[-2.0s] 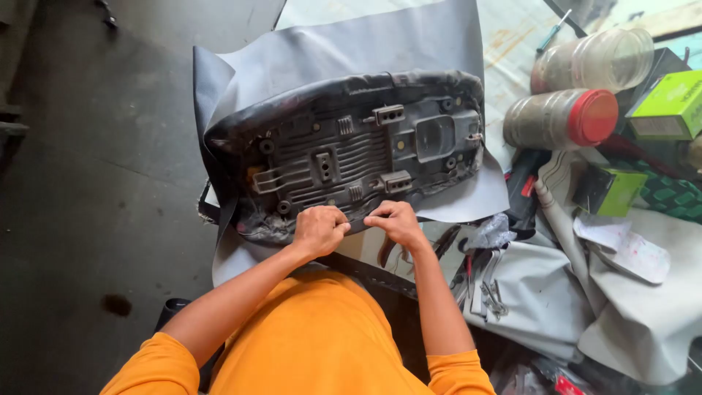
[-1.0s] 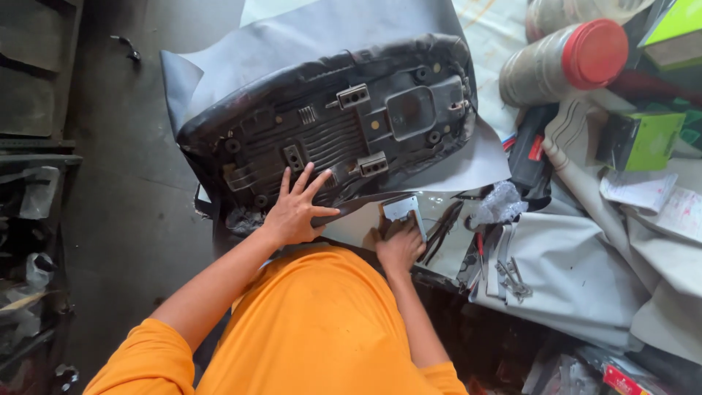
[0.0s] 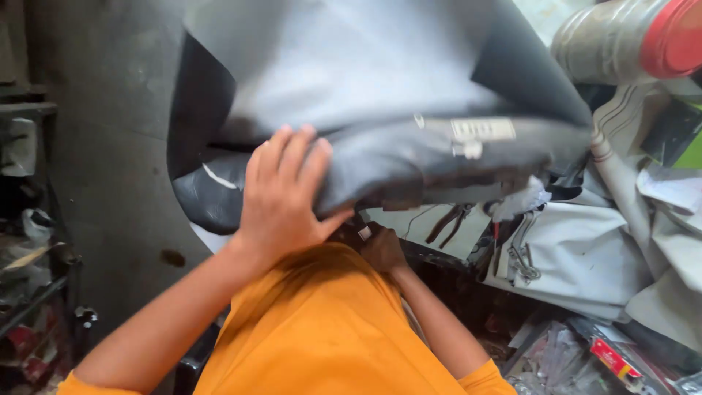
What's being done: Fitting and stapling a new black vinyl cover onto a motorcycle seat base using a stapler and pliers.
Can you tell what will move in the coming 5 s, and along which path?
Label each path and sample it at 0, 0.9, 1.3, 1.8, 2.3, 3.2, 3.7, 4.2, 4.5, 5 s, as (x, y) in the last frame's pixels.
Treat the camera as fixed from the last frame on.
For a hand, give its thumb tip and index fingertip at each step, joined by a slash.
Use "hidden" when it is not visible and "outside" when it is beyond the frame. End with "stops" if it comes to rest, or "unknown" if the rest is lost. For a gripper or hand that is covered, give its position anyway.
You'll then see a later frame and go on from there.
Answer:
motorcycle seat with black vinyl cover: (373, 154) (389, 112) (374, 98) (393, 118) (339, 72) (342, 38) (319, 43) (362, 99) (382, 129) (384, 133)
metal staple gun: (362, 230) (368, 220) (420, 208) (422, 229) stops
left hand: (347, 208)/(330, 163) (344, 124)/(319, 61) (321, 79)/(300, 9) (280, 264)/(270, 249) (281, 199)/(272, 147) (174, 1)/outside outside (248, 153)/(237, 137) (268, 212)/(273, 181) (280, 223)/(292, 208)
right hand: (351, 237)/(359, 232) (368, 239)/(375, 225) (398, 221)/(425, 207) (364, 197)/(368, 178) (365, 133)/(358, 100) outside outside (286, 162)/(307, 156) (304, 206)/(320, 200) (380, 212)/(382, 222)

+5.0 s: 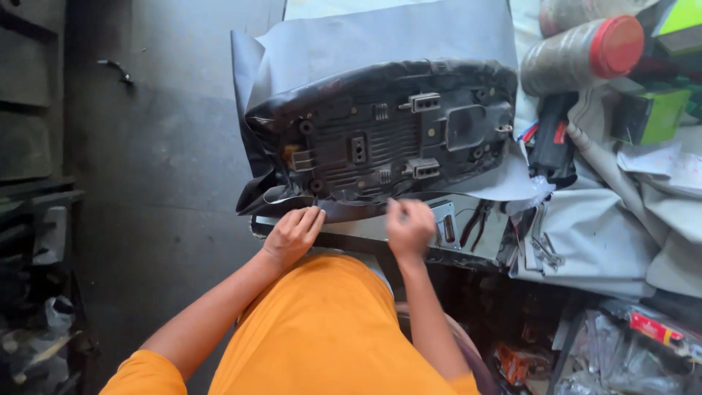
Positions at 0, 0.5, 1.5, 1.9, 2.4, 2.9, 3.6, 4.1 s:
motorcycle seat with black vinyl cover: (382, 134) (401, 155) (417, 190) (413, 179) (420, 175) (459, 129) (386, 141) (278, 90)
metal staple gun: (443, 223) (433, 228) (324, 257) (335, 250) (350, 240) (367, 228) (432, 245) (432, 245)
left hand: (313, 225)/(321, 209) (313, 245)/(317, 232) (323, 244)/(330, 250) (361, 269)/(368, 244) (358, 251)/(362, 234) (371, 123)/(372, 77) (255, 280)/(250, 280) (277, 144)/(269, 111)
right hand: (392, 200)/(396, 208) (421, 238)/(444, 224) (327, 259)/(329, 256) (338, 241)/(345, 235) (326, 244)/(333, 234) (356, 241)/(359, 231) (384, 210)/(378, 194) (579, 97)/(588, 51)

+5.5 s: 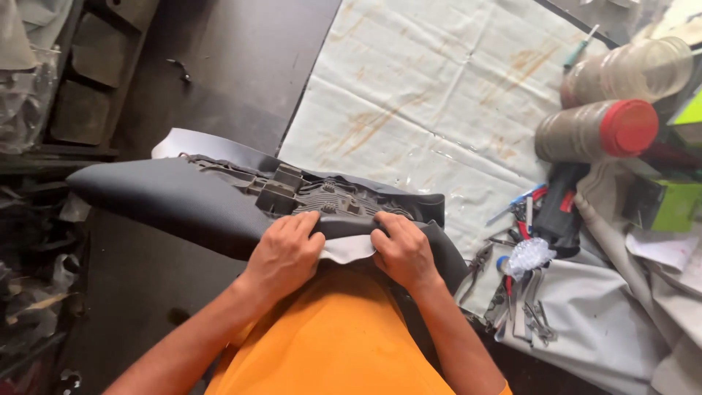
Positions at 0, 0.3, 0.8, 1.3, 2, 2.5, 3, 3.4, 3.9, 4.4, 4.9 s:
motorcycle seat with black vinyl cover: (285, 208) (295, 228) (323, 144) (303, 173) (299, 197) (301, 203) (303, 205) (289, 235) (287, 227) (310, 209) (317, 160)
metal staple gun: (420, 291) (420, 291) (420, 291) (420, 291) (420, 291) (417, 287) (360, 265) (351, 271) (358, 275) (366, 278) (461, 258)
left hand: (312, 245)/(308, 245) (310, 242)/(306, 247) (321, 185)/(315, 185) (339, 242)/(329, 245) (347, 255)/(344, 197) (347, 246)/(338, 216) (343, 247)/(339, 219) (329, 283)/(333, 257) (381, 294)/(386, 273) (372, 253)/(380, 237) (374, 198)/(369, 156)
right hand: (376, 246)/(380, 237) (371, 254)/(378, 250) (384, 181)/(393, 176) (366, 241)/(373, 242) (375, 285)/(383, 281) (405, 289)/(410, 279) (356, 280)/(360, 271) (342, 277)/(348, 274) (371, 260)/(364, 247) (351, 284)/(361, 277) (430, 259)/(451, 246)

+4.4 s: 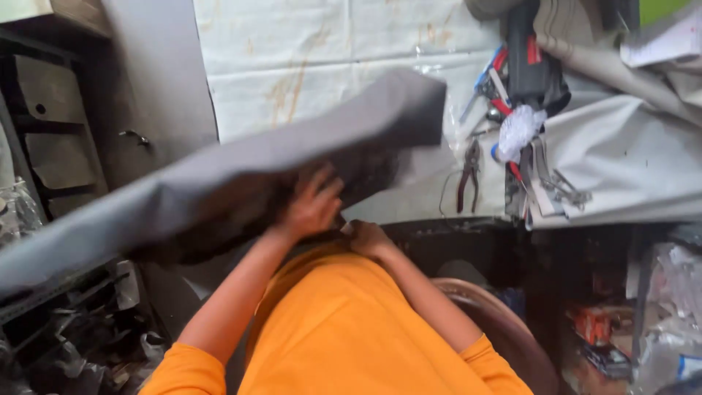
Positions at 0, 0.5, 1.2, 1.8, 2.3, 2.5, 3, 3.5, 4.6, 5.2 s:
motorcycle seat with black vinyl cover: (258, 187) (244, 138) (239, 136) (286, 203) (299, 213) (307, 203) (319, 201) (322, 196) (335, 202) (322, 181)
metal staple gun: (343, 227) (427, 167) (447, 165) stops
left hand: (338, 202)/(339, 183) (317, 149)/(293, 111) (253, 190)/(243, 157) (296, 178)/(266, 175) (378, 157)/(381, 139) (370, 140)/(373, 135) (373, 134)/(360, 128) (389, 124)/(373, 122) (347, 128)/(331, 124) (342, 119)/(330, 127)
right hand: (341, 241)/(350, 231) (405, 185)/(419, 164) (390, 118)/(393, 89) (366, 130)/(376, 107) (413, 156)/(411, 148) (404, 148)/(412, 148) (384, 131)/(410, 124) (382, 133)/(399, 123) (372, 136)/(387, 139) (380, 98)/(386, 79)

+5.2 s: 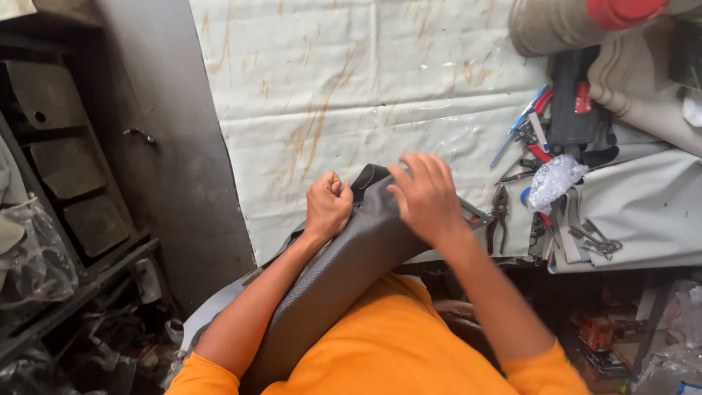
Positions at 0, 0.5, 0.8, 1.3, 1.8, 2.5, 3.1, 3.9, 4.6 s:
motorcycle seat with black vinyl cover: (324, 274) (310, 275) (310, 286) (325, 282) (248, 266) (260, 265) (280, 276) (284, 321) (269, 321)
metal staple gun: (472, 215) (472, 215) (472, 215) (472, 215) (472, 215) (443, 263) (382, 280) hidden hidden
left hand: (346, 183)/(332, 196) (356, 181)/(340, 192) (310, 183)/(298, 186) (325, 280)/(310, 262) (361, 258)/(360, 247) (373, 264)/(373, 255) (368, 273)/(369, 257) (409, 296)/(400, 273) (404, 311)/(398, 288)
right hand: (384, 187)/(391, 165) (321, 238)/(328, 224) (320, 244)/(328, 236) (315, 273)/(332, 258) (419, 235)/(439, 224) (437, 279)/(442, 266) (393, 286)/(391, 271) (381, 283)/(377, 276) (368, 288)/(368, 273)

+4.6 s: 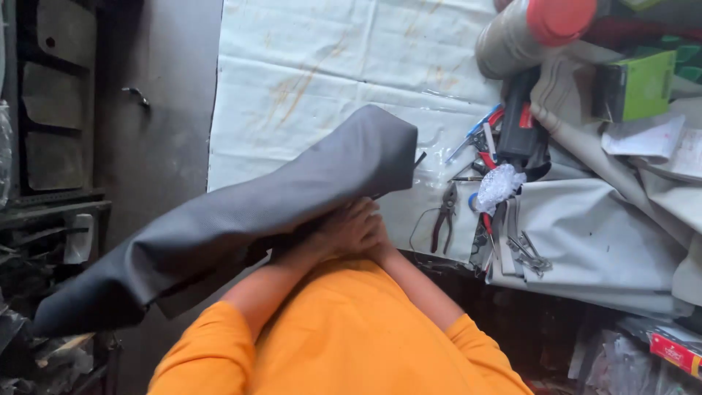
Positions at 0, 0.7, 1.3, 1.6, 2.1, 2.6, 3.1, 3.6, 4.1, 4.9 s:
motorcycle seat with black vinyl cover: (247, 219) (228, 157) (248, 150) (259, 142) (324, 118) (311, 124) (296, 113) (291, 112) (298, 119) (279, 110)
metal staple gun: hidden (397, 209) (425, 199) stops
left hand: (378, 240)/(377, 220) (250, 63)/(233, 78) (332, 191)/(296, 136) (316, 183)/(305, 148) (324, 113)/(320, 103) (230, 59)/(258, 78) (322, 51)/outside (282, 9)/(242, 8) outside (378, 158)/(402, 72)
right hand: (343, 226)/(345, 216) (399, 217)/(408, 207) (386, 206)/(400, 195) (375, 203)/(383, 190) (412, 165)/(376, 167) (403, 113)/(370, 111) (317, 72)/(375, 58) (347, 26)/(376, 40) (356, 22)/(379, 40) (222, 183)/(235, 145)

